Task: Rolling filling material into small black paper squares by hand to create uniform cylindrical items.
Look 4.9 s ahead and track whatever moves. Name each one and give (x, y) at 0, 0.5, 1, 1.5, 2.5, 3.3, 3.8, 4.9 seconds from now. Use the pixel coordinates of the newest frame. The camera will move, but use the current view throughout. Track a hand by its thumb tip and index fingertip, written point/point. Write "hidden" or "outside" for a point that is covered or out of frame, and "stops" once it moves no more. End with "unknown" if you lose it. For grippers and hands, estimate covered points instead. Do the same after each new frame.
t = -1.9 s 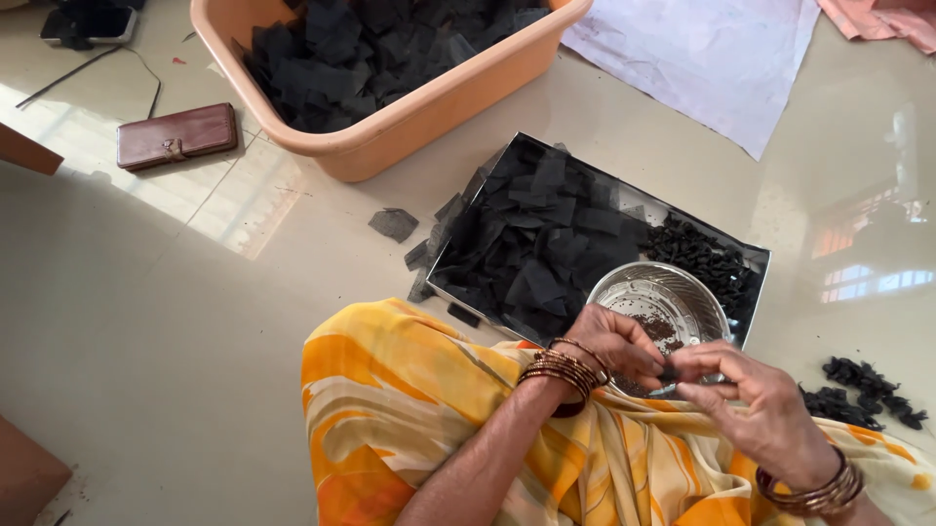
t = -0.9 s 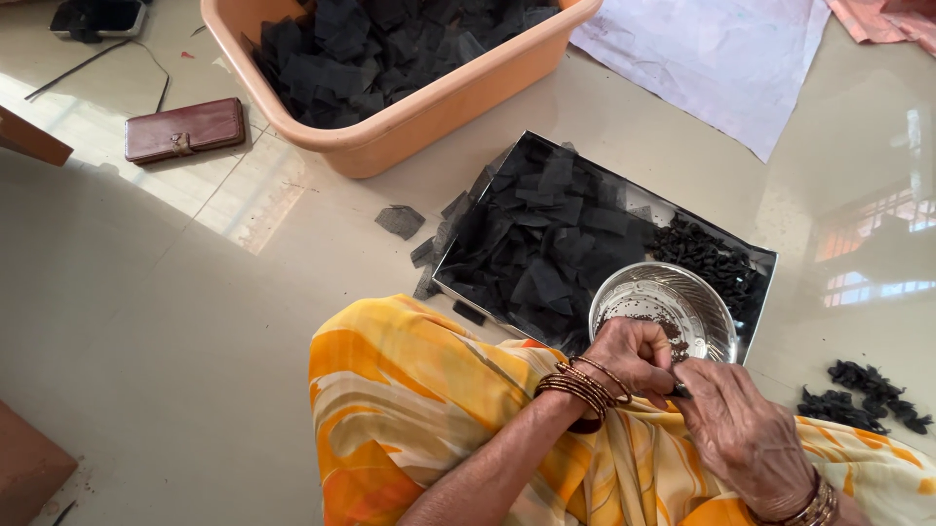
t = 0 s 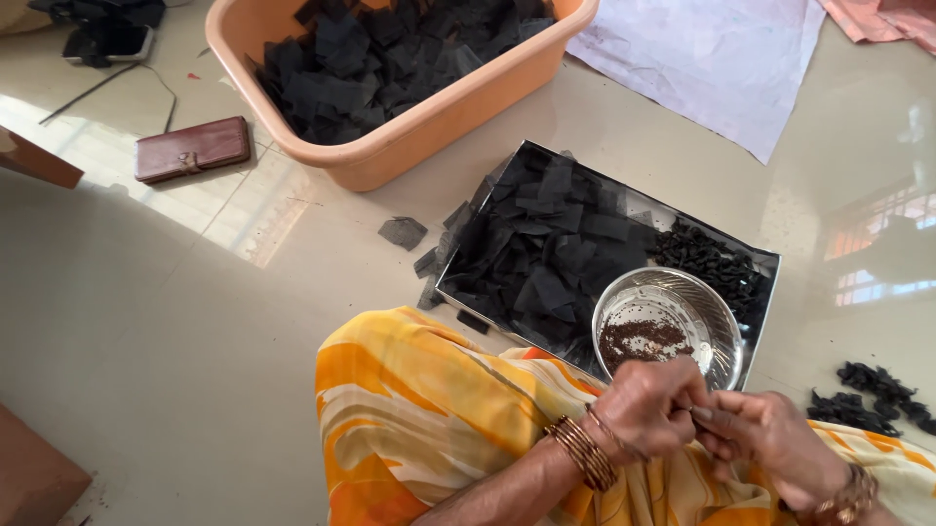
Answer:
left hand: (688, 413)/(695, 395) (683, 417)/(681, 386) (687, 425)/(704, 395) (669, 406)/(674, 403) (677, 415)/(683, 405) (687, 429)/(689, 427) (681, 398)/(681, 400) (693, 417)/(705, 412)
right hand: (704, 409)/(699, 428) (726, 457)/(693, 400) (706, 415)/(711, 437) (693, 411)/(691, 432) (706, 412)/(707, 426) (710, 445)/(714, 441) (706, 395)/(705, 427) (727, 411)/(724, 433)

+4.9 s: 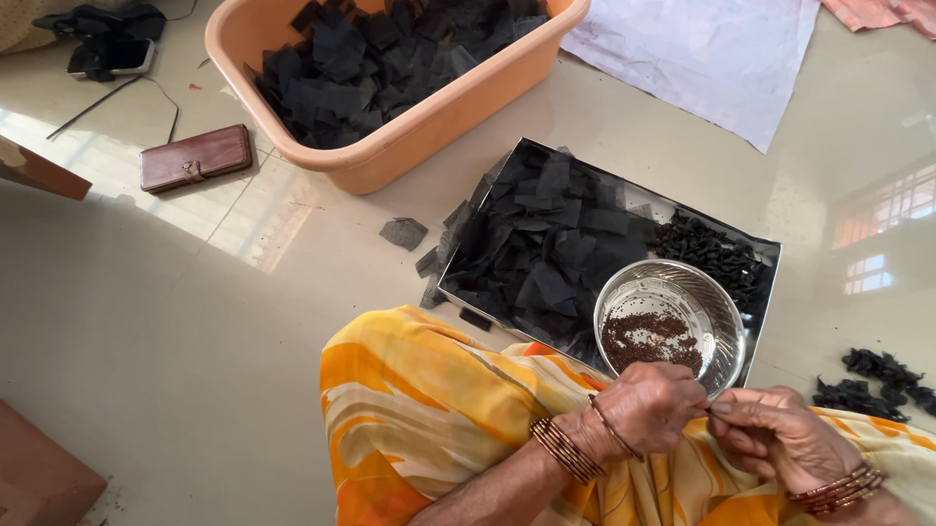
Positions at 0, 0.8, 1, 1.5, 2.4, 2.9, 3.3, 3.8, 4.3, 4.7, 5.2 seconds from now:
small black paper roll: (706, 411) (692, 397) (688, 393) (680, 385) hidden hidden hidden hidden hidden hidden hidden
thin black paper square: hidden hidden hidden hidden hidden hidden hidden (562, 283) (553, 294) (575, 310) (591, 337)
left hand: (690, 417)/(702, 411) (689, 434)/(696, 432) (676, 429)/(692, 428) (662, 386)/(665, 382) (569, 329)/(570, 323) (562, 328)/(559, 318) (549, 318)/(543, 302) (562, 298)/(550, 290) (589, 306)/(581, 281) (594, 307)/(600, 312) (609, 348)/(605, 344)
right hand: (727, 409)/(725, 431) (732, 458)/(695, 416) (714, 452)/(691, 419) (695, 378)/(690, 390) (666, 236)/(673, 245) (711, 280)/(710, 288) (641, 393)/(656, 383) (671, 369)/(669, 371) (664, 369)/(657, 361) (657, 369)/(651, 360) (607, 314)/(604, 313)

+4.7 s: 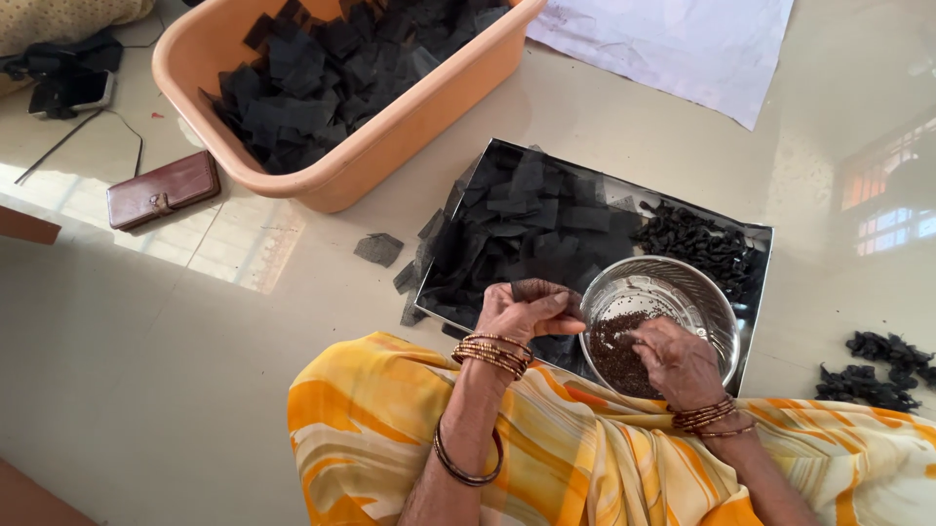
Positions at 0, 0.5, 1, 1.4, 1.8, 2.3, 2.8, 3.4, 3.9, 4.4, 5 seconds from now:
thin black paper square: (543, 295) (564, 321) (549, 305) (558, 304) (571, 309) (564, 312) hidden hidden hidden hidden hidden
left hand: (562, 291)/(569, 295) (582, 331)/(579, 327) (530, 258)/(548, 276) (565, 299)/(569, 294) (576, 308)/(578, 298) (566, 304)/(571, 301) (535, 302)/(539, 274) (530, 282)/(530, 273) (570, 283)/(561, 284) (569, 289)/(556, 284) (572, 330)/(561, 317)
right hand: (639, 346)/(632, 337) (575, 297)/(573, 296) (611, 318)/(620, 333) (625, 341)/(640, 340) (618, 361)/(618, 352) (630, 341)/(635, 344) (639, 340)/(641, 342) (639, 342)/(641, 343) (625, 339)/(625, 340) stops

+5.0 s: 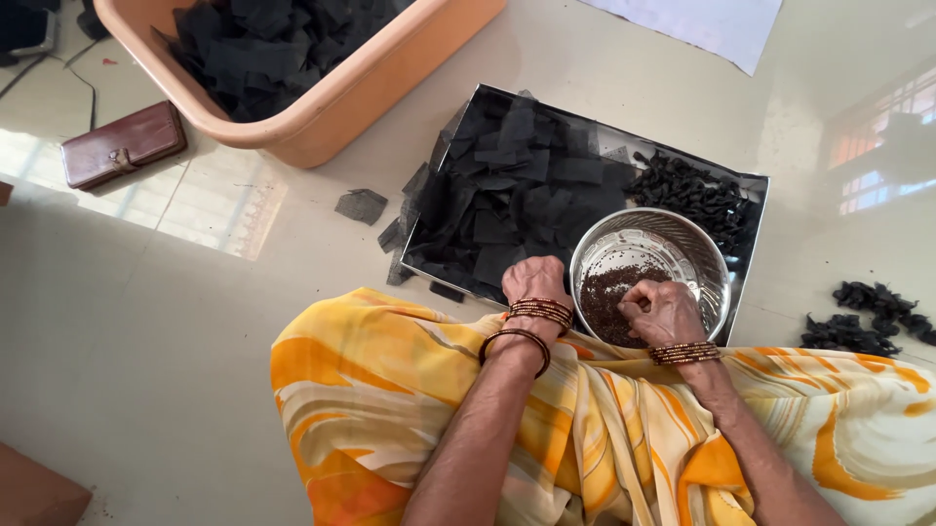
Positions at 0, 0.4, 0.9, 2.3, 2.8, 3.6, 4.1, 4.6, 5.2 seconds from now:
thin black paper square: hidden (528, 249) (523, 249) (635, 266) (637, 263) (639, 275) (634, 276) (619, 275) (612, 281)
left hand: (565, 294)/(554, 281) (528, 256)/(514, 249) (537, 259)/(510, 231) unknown
right hand: (620, 302)/(626, 304) (622, 304)/(626, 308) (616, 308)/(618, 309) (640, 266)/(640, 275) (639, 257)/(640, 268) (647, 274)/(642, 285) (655, 278)/(648, 288) (638, 292)/(641, 276) (656, 303)/(657, 304)

